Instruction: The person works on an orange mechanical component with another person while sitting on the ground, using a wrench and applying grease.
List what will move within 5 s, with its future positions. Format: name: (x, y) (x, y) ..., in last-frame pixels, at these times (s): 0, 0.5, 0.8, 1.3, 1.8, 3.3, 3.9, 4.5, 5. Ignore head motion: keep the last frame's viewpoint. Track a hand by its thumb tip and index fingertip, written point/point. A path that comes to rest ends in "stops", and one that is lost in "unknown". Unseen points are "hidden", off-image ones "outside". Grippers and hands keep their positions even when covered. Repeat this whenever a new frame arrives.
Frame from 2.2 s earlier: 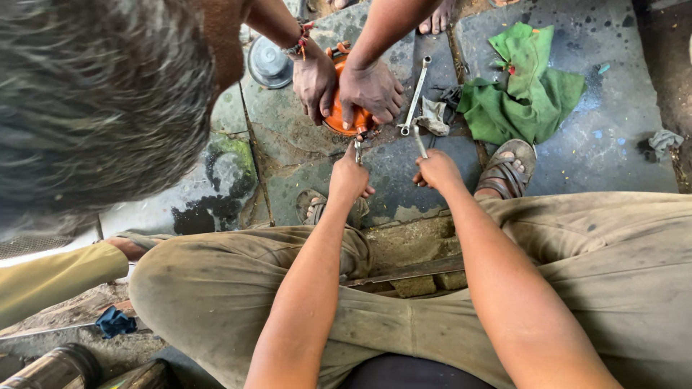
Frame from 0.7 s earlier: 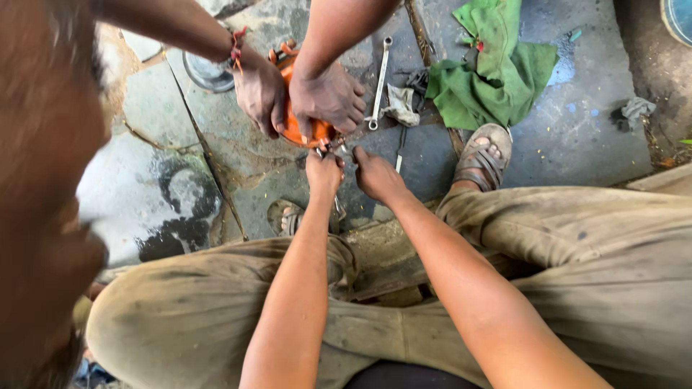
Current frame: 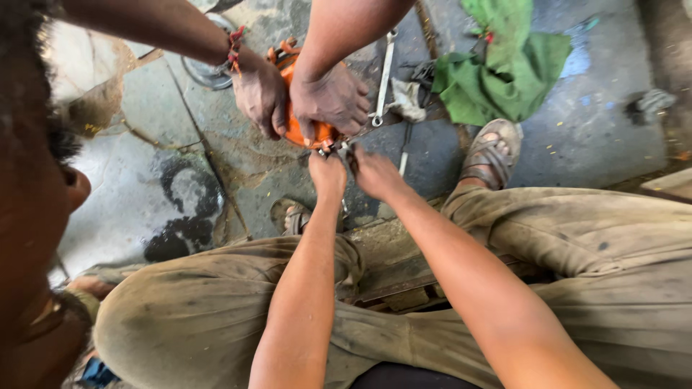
silver open-ended wrench: (335, 184) (332, 187) (332, 183) (333, 178) (333, 182) (337, 181) (334, 183) (335, 184) (326, 200)
silver open-ended wrench: (350, 160) (353, 161) (343, 153) (352, 155) (346, 144) (347, 153) (345, 150) (358, 172) (331, 203)
left hand: (331, 151)/(331, 149) (329, 153)/(328, 147) (329, 154)/(329, 146) (330, 152)/(328, 145) (329, 152)/(330, 149) (331, 152)/(327, 142) (330, 152)/(329, 146) (336, 153)/(340, 155) (305, 166)/(324, 166)
right hand: (353, 162)/(356, 149) (368, 175)/(367, 165) (350, 159)/(348, 143) (362, 179)/(362, 174) (358, 155)/(353, 143) (358, 162)/(359, 153) (356, 161)/(355, 145) (371, 185)/(373, 185) (338, 193)/(348, 186)

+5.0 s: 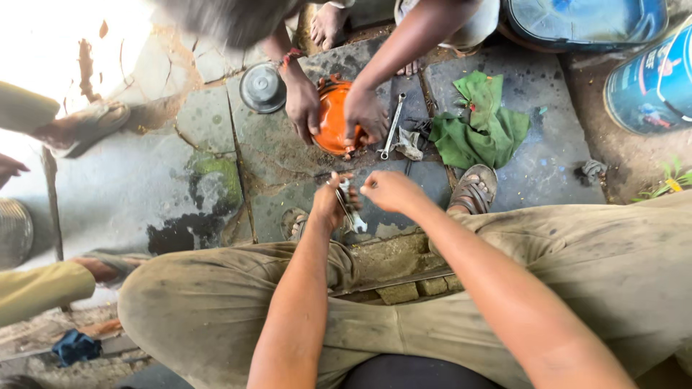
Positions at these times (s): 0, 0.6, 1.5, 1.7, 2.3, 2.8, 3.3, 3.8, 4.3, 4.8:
orange brake chamber: (338, 117) (338, 117) (338, 117) (338, 117) (338, 129) (354, 131) (435, 213) (453, 247) (452, 247) (458, 243)
silver open-ended wrench: (346, 205) (342, 190) (371, 204) (344, 205) (304, 140) (325, 140) (364, 328) (360, 302) (362, 297) (379, 299)
silver open-ended wrench: (350, 209) (344, 194) (376, 208) (347, 208) hidden hidden (358, 332) (357, 316) (356, 302) (373, 305)
left hand: (333, 174)/(348, 176) (344, 157)/(351, 162) (369, 193)/(368, 191) (340, 181)/(339, 181) (316, 131)/(313, 136) (334, 135)/(322, 118) (407, 358)/(425, 325) (409, 308)/(396, 273) (416, 322)/(413, 303) (427, 316)/(422, 299)
right hand: (362, 189)/(369, 189) (404, 226)/(403, 206) (372, 224)/(381, 229) (372, 200)/(377, 189) (363, 128)/(369, 135) (392, 115)/(381, 117) (458, 175)/(403, 166) (458, 186)/(409, 185) (451, 194)/(399, 196) (450, 182)/(410, 192)

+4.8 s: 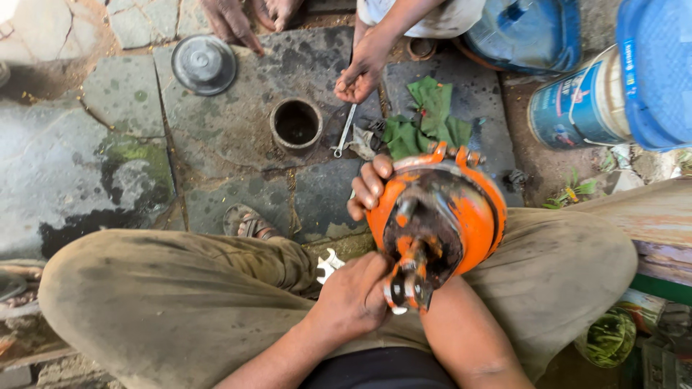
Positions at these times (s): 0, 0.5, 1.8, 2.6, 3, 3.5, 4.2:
orange brake chamber: (435, 221) (413, 186) (380, 172) (351, 141) (344, 137) (344, 136) (336, 132)
silver open-ended wrench: (348, 279) (338, 252) (342, 202) hidden hidden hidden (303, 167)
left hand: (392, 294)/(392, 277) (384, 252)/(368, 217) (368, 193)/(358, 154) (299, 145)/(308, 138) (293, 144)/(301, 135) (291, 150)/(301, 136) (315, 157)/(298, 136)
right hand: (426, 167)/(389, 173) (397, 144)/(359, 148) (428, 144)/(389, 131) (381, 130)/(384, 120) (375, 128)/(376, 113) (375, 126)/(376, 110) (365, 111)/(364, 104)

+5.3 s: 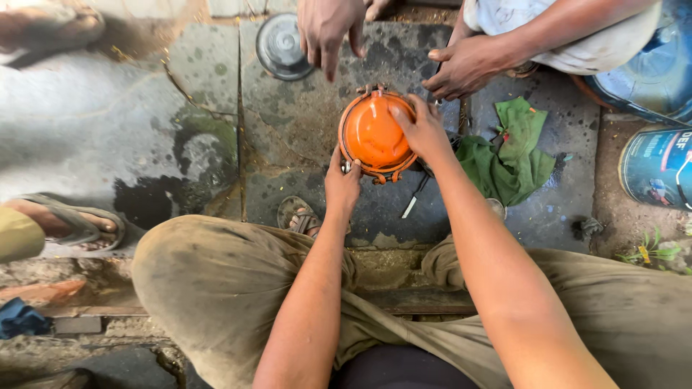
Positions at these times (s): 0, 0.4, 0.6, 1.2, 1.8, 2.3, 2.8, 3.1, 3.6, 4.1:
silver open-ended wrench: (347, 170) (345, 206) (358, 203) (384, 197) (360, 191) (372, 195) (372, 200) (373, 200) (375, 191) (378, 195)
silver open-ended wrench: hidden hidden hidden (389, 203) (407, 191) (415, 199) (406, 206) (406, 197) (389, 204) (395, 199)
left hand: (355, 164)/(339, 147) (353, 184)/(356, 186) (360, 178)/(364, 186) (389, 187)/(384, 193) (361, 175)/(360, 184) (378, 184)/(366, 182) (376, 180)/(368, 175) (373, 175)/(364, 178) (380, 173)/(378, 177) (377, 167)/(371, 179)
right hand: (394, 112)/(413, 94) (396, 161)/(403, 147) (380, 237)/(382, 210) (384, 208)/(383, 217) (408, 201)/(401, 209) (415, 212)/(416, 206) (406, 213)/(408, 212) (406, 204)/(410, 206) (379, 211)/(377, 212) (395, 204)/(387, 209)

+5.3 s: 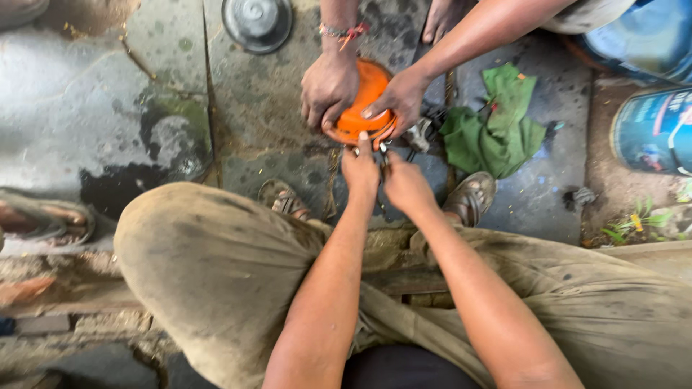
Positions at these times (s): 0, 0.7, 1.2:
silver open-ended wrench: (360, 162) (365, 165) (362, 179)
left hand: (363, 131)/(361, 140) (374, 149)/(361, 153) (372, 188)/(370, 186)
right hand: (387, 164)/(386, 156) (394, 175)/(386, 181) (391, 180)/(386, 195)

